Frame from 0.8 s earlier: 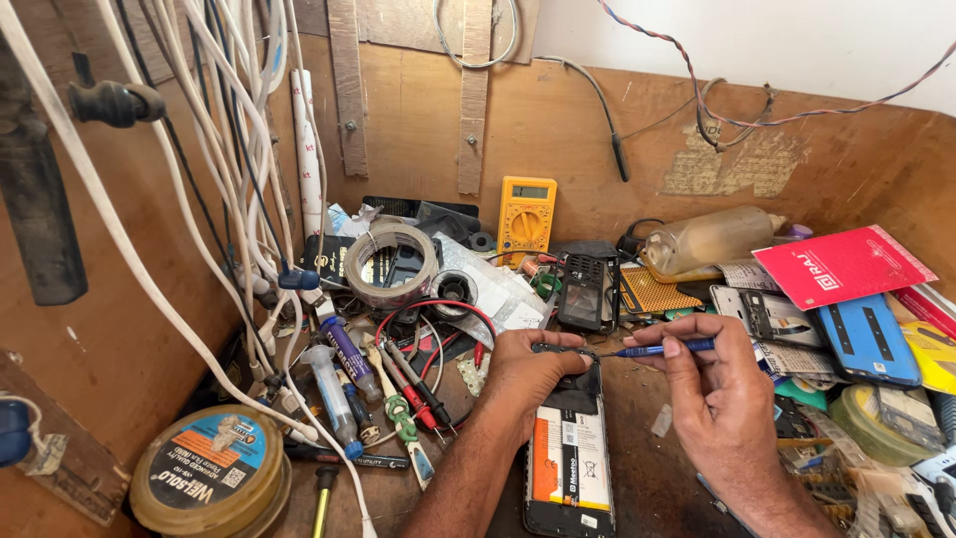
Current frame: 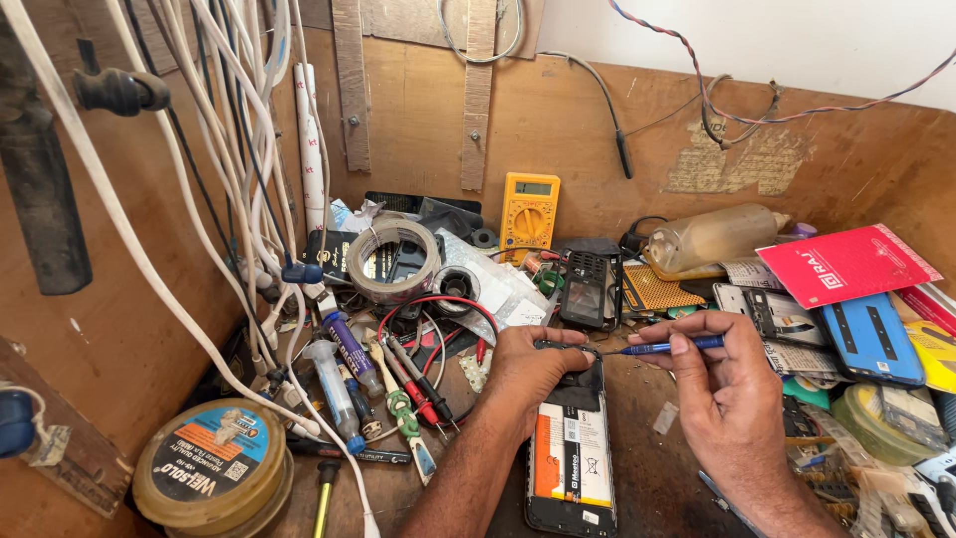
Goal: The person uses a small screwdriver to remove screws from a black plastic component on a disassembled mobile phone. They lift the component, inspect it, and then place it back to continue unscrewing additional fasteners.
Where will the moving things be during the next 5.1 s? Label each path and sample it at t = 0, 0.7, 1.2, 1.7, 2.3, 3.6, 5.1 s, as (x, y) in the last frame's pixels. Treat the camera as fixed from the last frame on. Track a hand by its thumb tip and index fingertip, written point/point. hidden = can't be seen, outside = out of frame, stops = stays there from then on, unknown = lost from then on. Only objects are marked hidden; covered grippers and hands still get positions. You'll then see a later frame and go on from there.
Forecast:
small blue screwdriver: (666, 347) (665, 347) (661, 342) (652, 336) (640, 321) (628, 334) (629, 338)
right hand: (676, 339)/(673, 327) (674, 338)/(673, 326) (670, 339)/(664, 324) (661, 327)/(661, 316) (631, 318)/(642, 307) (619, 327)/(646, 310) (623, 330)/(645, 314)

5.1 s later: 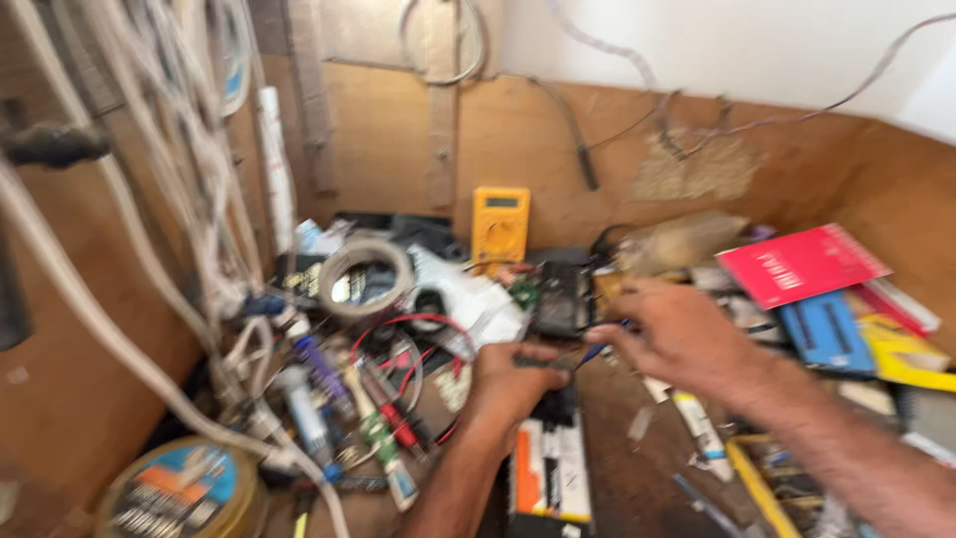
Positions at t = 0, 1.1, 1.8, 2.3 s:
small blue screwdriver: (599, 347) (606, 340) (635, 387) (656, 421)
left hand: (567, 376)/(556, 355) (562, 376)/(549, 354) (549, 381)/(533, 363) (556, 395)/(561, 368)
right hand: (593, 340)/(613, 323) (599, 345)/(620, 334) (642, 375)/(642, 375) (633, 444)/(637, 429)

